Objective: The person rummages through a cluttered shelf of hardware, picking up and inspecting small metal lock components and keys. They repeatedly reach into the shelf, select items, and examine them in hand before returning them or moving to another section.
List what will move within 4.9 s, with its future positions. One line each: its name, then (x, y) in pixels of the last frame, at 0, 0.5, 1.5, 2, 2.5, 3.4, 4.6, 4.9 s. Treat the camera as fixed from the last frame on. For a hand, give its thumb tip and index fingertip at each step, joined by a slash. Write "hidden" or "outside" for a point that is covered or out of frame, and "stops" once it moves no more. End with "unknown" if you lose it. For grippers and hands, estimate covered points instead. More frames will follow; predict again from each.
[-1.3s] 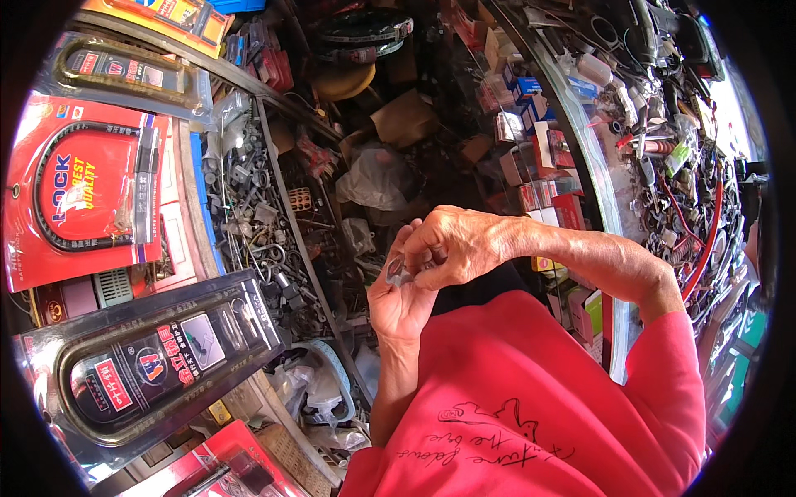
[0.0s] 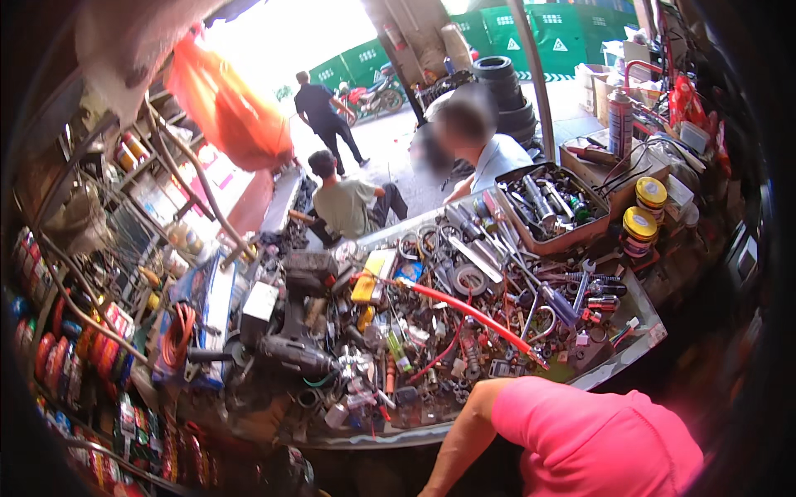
left hand: (385, 441)/(388, 431) (377, 329)/(381, 322) (381, 365)/(383, 360) (395, 493)/(395, 487) outside outside outside outside
right hand: outside (404, 461)/(403, 457) (393, 459)/(390, 454) outside outside outside outside outside

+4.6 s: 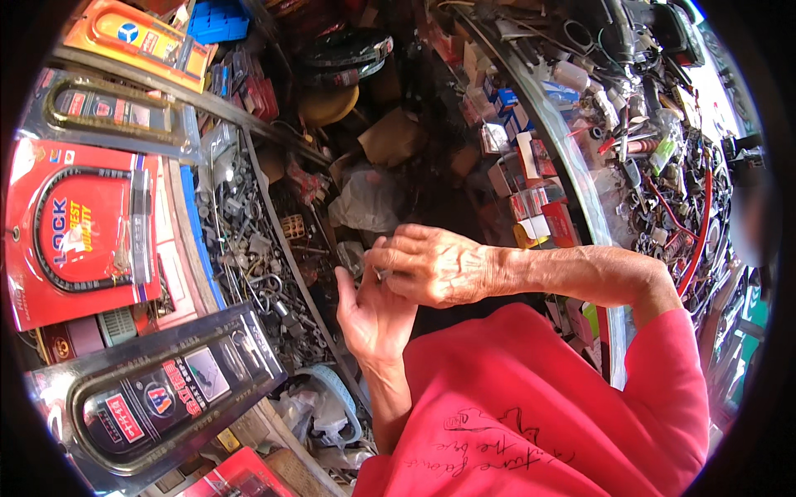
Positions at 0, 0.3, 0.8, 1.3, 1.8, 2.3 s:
small metal lock cylinder with keys: (382, 273) (382, 272) (390, 275) (391, 278) (415, 270) (340, 179)
left hand: (341, 270)/(382, 243) (348, 267)/(387, 240) (369, 269)/(386, 254) (359, 262)/(391, 242) (356, 261)/(405, 241) (328, 237)/(356, 213)
right hand: (413, 292)/(401, 276) (409, 289)/(401, 272) (418, 286)/(405, 274) (414, 284)/(400, 268) (419, 285)/(409, 261) (350, 197)/(353, 187)

